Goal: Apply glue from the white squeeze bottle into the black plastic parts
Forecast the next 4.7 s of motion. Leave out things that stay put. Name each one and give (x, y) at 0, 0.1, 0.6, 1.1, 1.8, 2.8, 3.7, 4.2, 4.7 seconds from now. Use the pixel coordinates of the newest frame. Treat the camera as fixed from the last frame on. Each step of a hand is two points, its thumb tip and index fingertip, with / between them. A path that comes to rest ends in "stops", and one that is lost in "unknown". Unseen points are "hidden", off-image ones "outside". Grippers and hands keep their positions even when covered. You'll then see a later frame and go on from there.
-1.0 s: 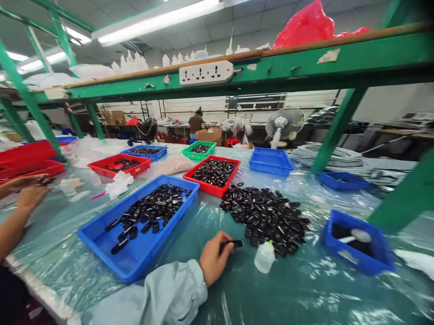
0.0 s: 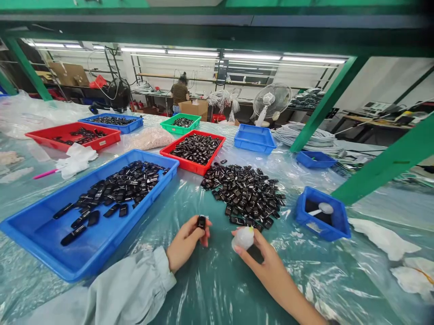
white squeeze bottle: (243, 239) (244, 240) (246, 241) (248, 248) (249, 258) (255, 257) (255, 265) (257, 263) (257, 262)
black plastic part: (201, 223) (200, 222) (203, 230) (206, 238) (206, 237) (213, 257) (209, 251) (213, 259) (214, 262)
left hand: (209, 229)/(211, 225) (206, 224)/(210, 226) (211, 224)/(195, 244) (214, 235)/(217, 240) (214, 239)/(216, 234) (226, 264)/(225, 255) (221, 256)/(221, 246) (226, 268)/(225, 256) (226, 270)/(225, 260)
right hand: (237, 244)/(236, 234) (238, 245)/(236, 234) (241, 243)/(243, 233) (245, 248)/(239, 234) (247, 260)/(240, 245) (249, 272)/(242, 247) (247, 272)/(244, 250) (251, 276)/(245, 249) (252, 278)/(244, 250)

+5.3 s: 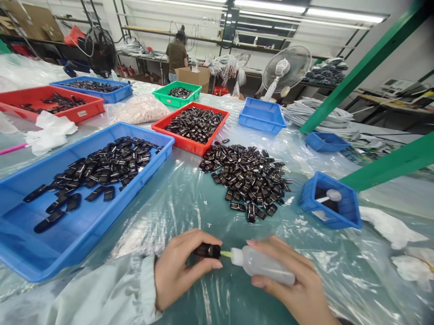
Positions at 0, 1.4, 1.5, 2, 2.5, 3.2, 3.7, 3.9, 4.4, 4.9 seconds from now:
white squeeze bottle: (263, 265) (263, 264) (263, 264) (264, 262) (267, 256) (265, 255) (268, 258) (269, 259) (269, 259) (258, 226)
black plastic part: (208, 250) (210, 253) (210, 253) (212, 248) (213, 239) (213, 241) (216, 246) (216, 249) (216, 247) (196, 213)
left hand: (223, 261)/(221, 247) (222, 264)/(224, 248) (222, 264)/(224, 248) (217, 254)/(224, 242) (209, 241)/(221, 231) (208, 243)/(219, 233) (209, 246)/(222, 238) (210, 248)/(222, 240) (209, 248)/(222, 239) (193, 216)/(202, 206)
right hand: (255, 276)/(248, 246) (255, 274)/(248, 248) (255, 274)/(248, 248) (254, 271)/(249, 244) (259, 262)/(254, 239) (257, 258)/(250, 241) (260, 263)/(252, 245) (263, 266)/(254, 247) (263, 267)/(255, 245) (254, 230)/(253, 217)

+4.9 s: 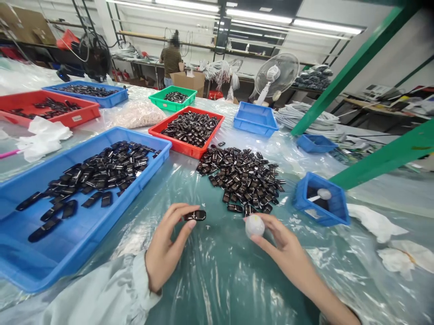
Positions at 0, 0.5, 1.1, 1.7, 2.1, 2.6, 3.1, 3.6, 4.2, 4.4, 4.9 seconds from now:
white squeeze bottle: (255, 227) (247, 222) (247, 222) (247, 222) (247, 222) (247, 222) (247, 222) (247, 226) (246, 230) (248, 234) (249, 244)
black plastic part: (195, 216) (199, 226) (205, 235) (210, 249) (211, 253) (213, 268) hidden hidden hidden hidden hidden
black plastic part: hidden hidden hidden hidden hidden hidden hidden hidden (209, 214) (198, 237) (201, 247)
left hand: (192, 219)/(200, 209) (195, 228)/(205, 219) (198, 239)/(210, 229) (202, 250)/(216, 241) (204, 255)/(217, 245) (206, 269)/(219, 257) (143, 198)/(142, 170) (231, 196)/(224, 188) (212, 213)/(216, 213) (211, 230)/(207, 243) (215, 241)/(206, 253)
right hand: (251, 230)/(249, 218) (225, 249)/(217, 236) (220, 234)/(213, 240) (226, 250)/(227, 252) (226, 253)/(229, 256) (228, 269)/(204, 244) (319, 223)/(309, 220) (243, 230)/(244, 216) (242, 234)/(241, 220) (246, 234)/(241, 222) (241, 244)/(244, 233)

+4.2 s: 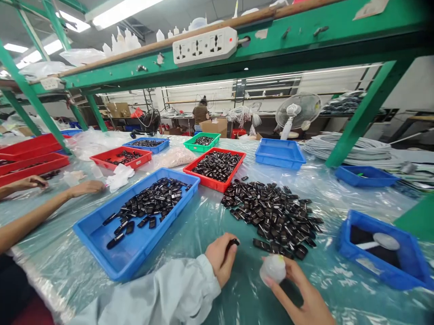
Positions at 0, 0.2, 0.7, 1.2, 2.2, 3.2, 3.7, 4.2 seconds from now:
white squeeze bottle: (273, 270) (274, 274) (274, 282) (280, 296) (280, 309) (282, 304) stops
black plastic part: (232, 245) (223, 266) (225, 278) (224, 261) (227, 274) (231, 287) stops
left hand: (234, 242)/(239, 245) (234, 261)/(232, 277) (238, 273)/(231, 287) (232, 266)/(234, 259) (237, 282)/(236, 272) (242, 301)/(240, 283) stops
right hand: (268, 273)/(268, 259) (271, 271)/(267, 261) (265, 281)/(269, 271) (268, 302)/(262, 273) (268, 318)/(263, 284) (270, 322)/(262, 287) (269, 321)/(262, 289) (268, 319)/(261, 290)

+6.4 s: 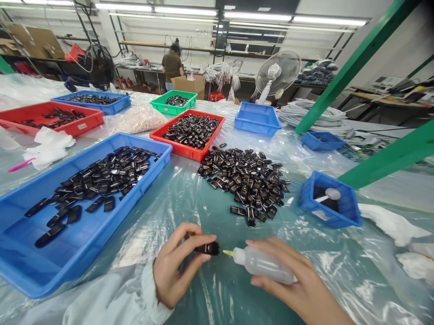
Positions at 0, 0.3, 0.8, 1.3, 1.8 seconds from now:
white squeeze bottle: (264, 264) (261, 236) (249, 236) stops
black plastic part: (207, 247) (197, 227) (199, 229) (200, 236) (208, 252)
left hand: (202, 249)/(215, 238) (197, 229)/(204, 217) (199, 233)/(206, 223) (201, 239)/(208, 228) (208, 257)/(219, 243)
right hand: (252, 270)/(247, 246) (256, 235)/(255, 225) (245, 282)/(229, 277) (214, 250)/(204, 255) (227, 250)/(223, 254)

